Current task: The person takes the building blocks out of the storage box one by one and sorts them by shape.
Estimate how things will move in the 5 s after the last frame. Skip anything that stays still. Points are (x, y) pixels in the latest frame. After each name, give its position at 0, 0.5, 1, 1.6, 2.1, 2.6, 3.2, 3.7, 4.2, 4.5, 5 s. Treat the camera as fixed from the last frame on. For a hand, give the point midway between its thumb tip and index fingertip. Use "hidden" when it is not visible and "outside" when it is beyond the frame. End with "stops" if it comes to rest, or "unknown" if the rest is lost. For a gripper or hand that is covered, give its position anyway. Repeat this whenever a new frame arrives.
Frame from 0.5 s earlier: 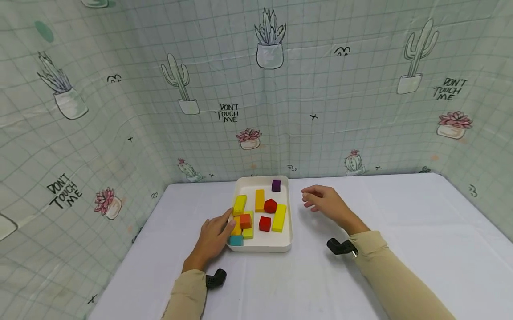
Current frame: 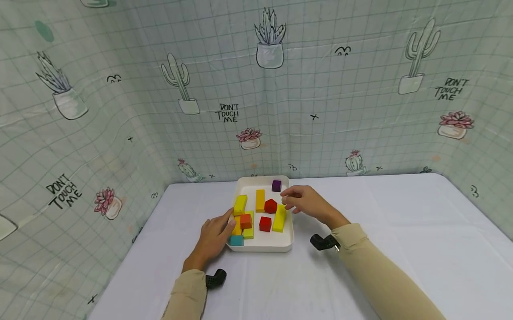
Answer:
red cube block: (265, 224) (265, 224) (265, 224) (265, 225) (264, 225) (264, 225) (263, 219) (262, 211) (268, 204) (273, 200) (280, 193)
right hand: (283, 197) (269, 205) (265, 214) (265, 219) (266, 223) (267, 222) (265, 217) (265, 210) (269, 203) (273, 198) (280, 191)

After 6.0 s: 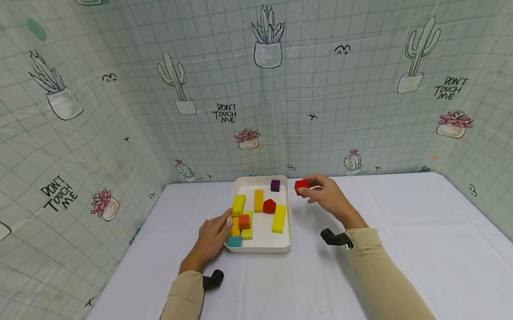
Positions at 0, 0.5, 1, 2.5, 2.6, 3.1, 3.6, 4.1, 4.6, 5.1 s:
red cube block: (301, 188) (313, 188) (321, 190) (313, 200) stops
right hand: (301, 184) (313, 184) (321, 186) (314, 197) (314, 197) (313, 198) (314, 199) (315, 194) (295, 188) (282, 190)

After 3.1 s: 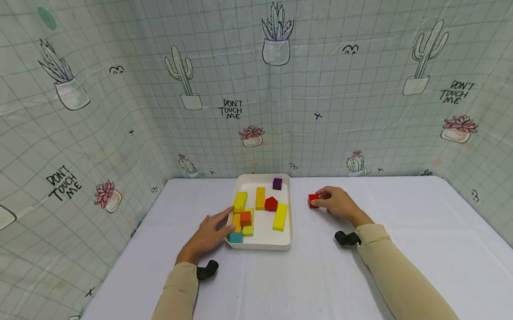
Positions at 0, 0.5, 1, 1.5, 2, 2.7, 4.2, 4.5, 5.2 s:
right hand: (315, 198) (316, 199) (317, 194) (297, 187) (284, 188) (275, 192) (271, 202) stops

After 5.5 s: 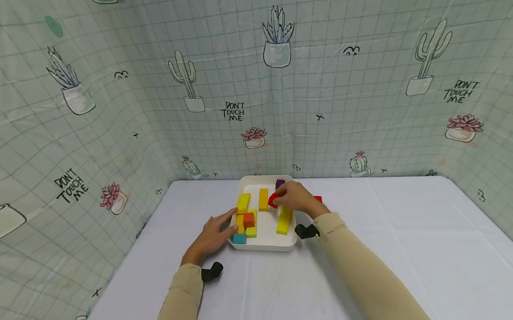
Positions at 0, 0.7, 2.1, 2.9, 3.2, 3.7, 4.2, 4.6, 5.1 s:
red cube block: (274, 200) (277, 198) (300, 192) (320, 190) (326, 191) (333, 195) (334, 198) (333, 200) (329, 201)
right hand: (275, 198) (279, 196) (301, 189) (322, 186) (328, 187) (334, 191) (337, 194) (334, 195) (330, 197)

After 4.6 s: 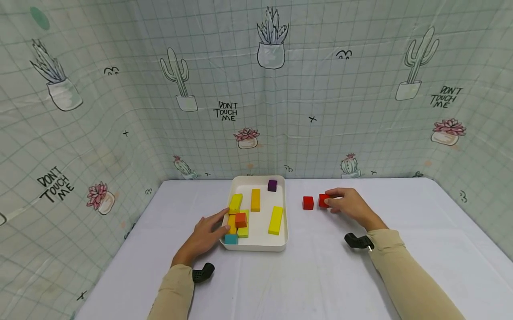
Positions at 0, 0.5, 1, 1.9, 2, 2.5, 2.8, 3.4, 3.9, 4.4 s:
right hand: (325, 196) (321, 198) (320, 199) (321, 195) (321, 192) (304, 189) (290, 192) (267, 201) (257, 206) (252, 208)

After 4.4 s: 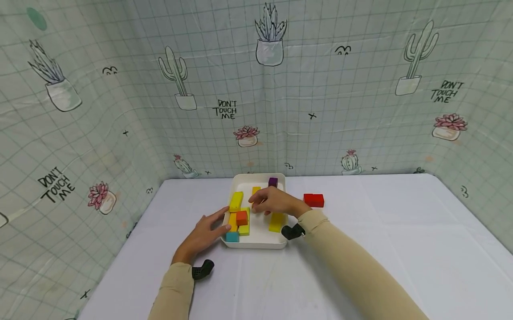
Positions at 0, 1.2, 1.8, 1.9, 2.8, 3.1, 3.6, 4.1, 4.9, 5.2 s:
orange cube block: (241, 218) (242, 217) (242, 216) (242, 216) (256, 197) (263, 192) (271, 190) (283, 188) (306, 188) (314, 188)
right hand: (253, 206) (247, 214) (246, 214) (247, 213) (260, 195) (265, 190) (274, 187) (286, 185) (310, 184) (318, 184)

